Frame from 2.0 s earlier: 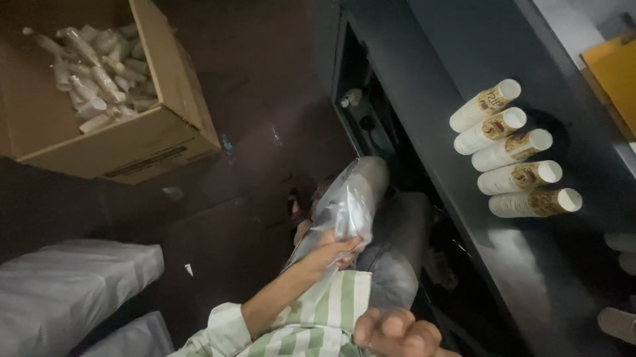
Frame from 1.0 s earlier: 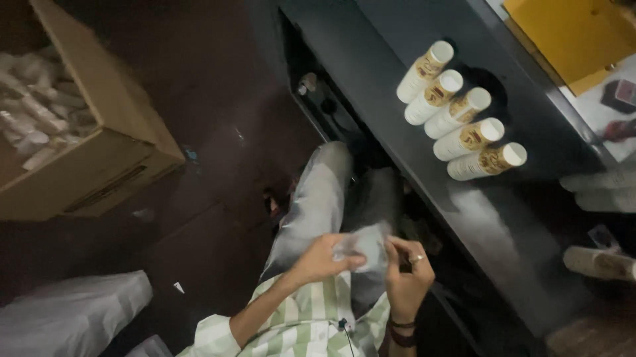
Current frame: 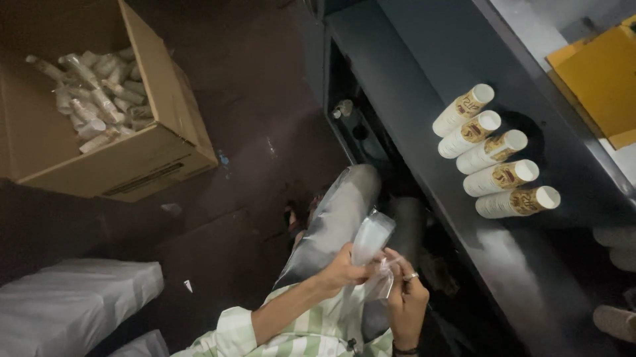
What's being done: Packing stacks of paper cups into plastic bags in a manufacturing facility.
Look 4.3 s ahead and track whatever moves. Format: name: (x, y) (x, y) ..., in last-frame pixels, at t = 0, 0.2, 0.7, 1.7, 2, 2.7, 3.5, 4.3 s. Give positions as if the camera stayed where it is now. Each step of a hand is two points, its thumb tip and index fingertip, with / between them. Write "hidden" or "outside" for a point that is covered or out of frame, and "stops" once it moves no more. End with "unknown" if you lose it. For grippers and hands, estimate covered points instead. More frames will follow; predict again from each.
bundle of clear plastic bags: (368, 243) (366, 242) (366, 307) (412, 234) (377, 263) (366, 231) (214, 211) (371, 225)
clear plastic bag: (380, 281) (361, 274) (327, 307) (399, 268) (326, 328) (362, 285) (231, 184) hidden
short stack of paper cups: (516, 202) (516, 202) (516, 202) (397, 269) (324, 331) (362, 287) (232, 184) hidden
left hand: (380, 271)/(382, 264) (383, 275)/(382, 273) (371, 297)/(365, 294) (420, 257)/(422, 264) (375, 293)/(373, 291) (373, 252)/(382, 253) (210, 187)/(227, 184) (378, 231)/(383, 238)
right hand: (395, 265)/(390, 252) (401, 266)/(388, 266) (358, 333)/(352, 309) (444, 264)/(440, 263) (360, 308)/(348, 305) (392, 260)/(389, 246) (370, 254)/(372, 238) (368, 259)/(368, 250)

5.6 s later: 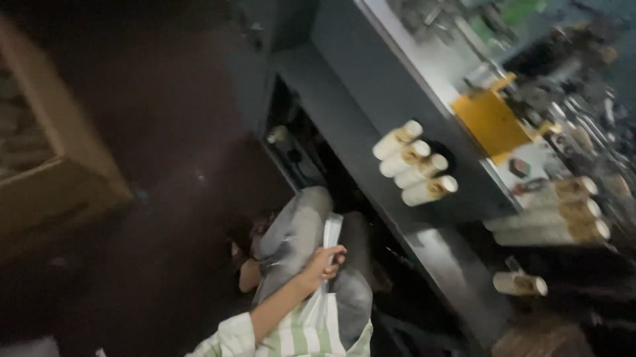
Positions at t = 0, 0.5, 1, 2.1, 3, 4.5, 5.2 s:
bundle of clear plastic bags: (330, 243) (320, 239) (275, 202) (350, 274) (328, 281) stops
tall stack of paper cups: hidden hidden (277, 271) (470, 285) (502, 256) (537, 259) (492, 245)
short stack of paper cups: hidden hidden hidden hidden (440, 240) (454, 228) (454, 228)
left hand: (338, 247)/(342, 251) (329, 247)/(334, 250) (288, 236)/(308, 194) (357, 285)/(362, 310) (338, 294)/(341, 300) stops

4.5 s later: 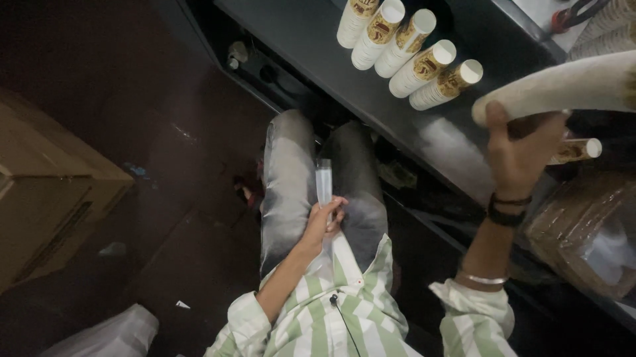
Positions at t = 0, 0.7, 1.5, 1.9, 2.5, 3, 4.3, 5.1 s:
tall stack of paper cups: (561, 87) (500, 90) (545, 86) (573, 139) (612, 159) (575, 140) (546, 123) (601, 155)
short stack of paper cups: (574, 151) (574, 151) (574, 151) (560, 150) (545, 150) (512, 147) (477, 134) (483, 136)
short stack of paper cups: hidden (455, 111) (468, 109) stops
right hand: (491, 114)/(535, 94) (458, 108)/(509, 88) (489, 103)/(545, 85) (513, 143)/(579, 151) (554, 162)/(627, 173) (514, 147)/(556, 143) (505, 130)/(555, 113) (554, 155)/(615, 170)

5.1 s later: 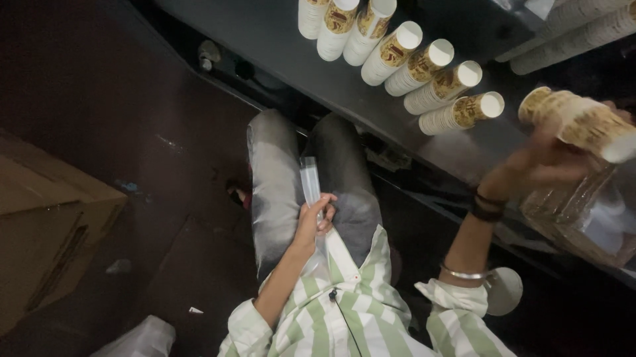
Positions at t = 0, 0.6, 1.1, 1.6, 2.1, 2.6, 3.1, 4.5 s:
bundle of clear plastic bags: (311, 188) (312, 189) (312, 189) (312, 189) (311, 189) (312, 190) (312, 190) (288, 186)
short stack of paper cups: (459, 114) (459, 114) (464, 110) (466, 111) (444, 115) stops
small stack of a few paper cups: hidden (517, 100) (517, 100) (528, 101) (540, 102) (494, 102) stops
left hand: (326, 199)/(332, 202) (326, 200)/(332, 203) (326, 200)/(332, 202) (326, 201)/(333, 202) (326, 200)/(332, 202) (326, 201)/(332, 203) (326, 201)/(332, 203) (304, 210)/(305, 208)
right hand: (533, 126)/(596, 136) (499, 108)/(553, 98) (455, 111)/(492, 94) (470, 107)/(509, 88) (522, 109)/(583, 101) (495, 100)/(551, 90) (474, 127)/(499, 98) (320, 189)/(321, 192)

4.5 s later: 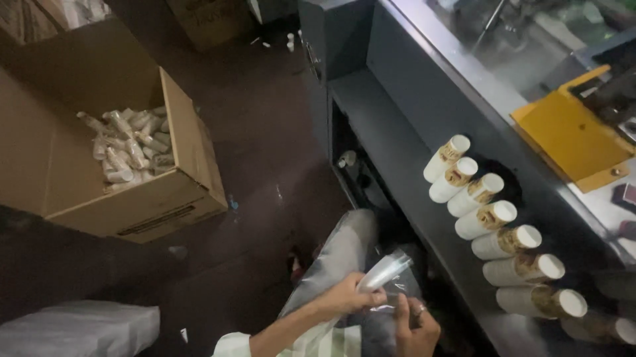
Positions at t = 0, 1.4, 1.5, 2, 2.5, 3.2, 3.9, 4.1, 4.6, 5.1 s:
bundle of clear plastic bags: (382, 275) (360, 261) (367, 262) (372, 303) (426, 282) (422, 295) (367, 301) (361, 284) (383, 286) (366, 286)
short stack of paper cups: (539, 301) (539, 301) (539, 301) (539, 301) (539, 301) (426, 332) outside (337, 336) (383, 334) (348, 340)
clear plastic bag: (390, 300) (347, 295) (348, 288) (351, 327) (454, 323) (430, 329) outside (339, 333) (383, 329) (349, 338)
left hand: (384, 302)/(382, 303) (369, 294)/(376, 292) (372, 297)/(377, 294) (360, 334)/(363, 334) (442, 319)/(436, 326) (433, 319)/(434, 324) (368, 333)/(366, 330) (364, 309)/(367, 307) (386, 307)/(388, 320) (361, 313)/(371, 305)
right hand: (401, 297)/(399, 301) (399, 289)/(389, 287) (401, 291)/(387, 291) (372, 327)/(363, 333) (482, 333)/(477, 332) (465, 314)/(468, 321) outside/(326, 348) (366, 319)/(358, 313) (412, 295)/(434, 288) (371, 309)/(366, 295)

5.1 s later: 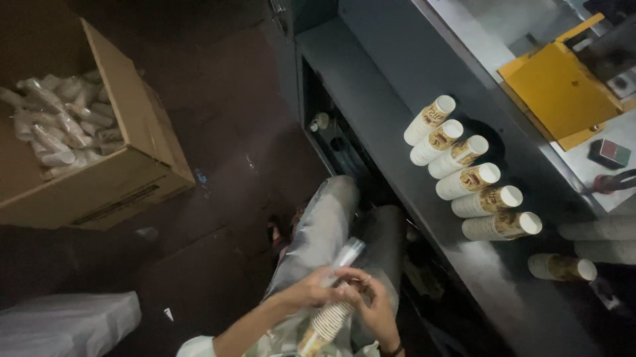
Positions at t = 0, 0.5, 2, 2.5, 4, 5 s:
bundle of clear plastic bags: (344, 261) (199, 238) (346, 246) (344, 244) (477, 242) (334, 260)
short stack of paper cups: (328, 322) (69, 106) hidden hidden hidden hidden
short stack of paper cups: (501, 226) (501, 226) (501, 226) (501, 226) (501, 226) (327, 298)
clear plastic bag: (329, 320) (69, 106) hidden hidden hidden hidden
clear plastic bag: hidden hidden (327, 272) (318, 263) (531, 242) (329, 295)
left hand: (340, 290)/(350, 278) (202, 211)/(216, 203) (352, 273)/(352, 274) (356, 274)/(357, 272) (510, 251)/(513, 252) (336, 286)/(331, 272)
right hand: (350, 284)/(345, 270) (352, 272)/(363, 253) (375, 293)/(367, 290) (363, 271)/(358, 256) (574, 256)/(572, 254) (376, 266)/(365, 264)

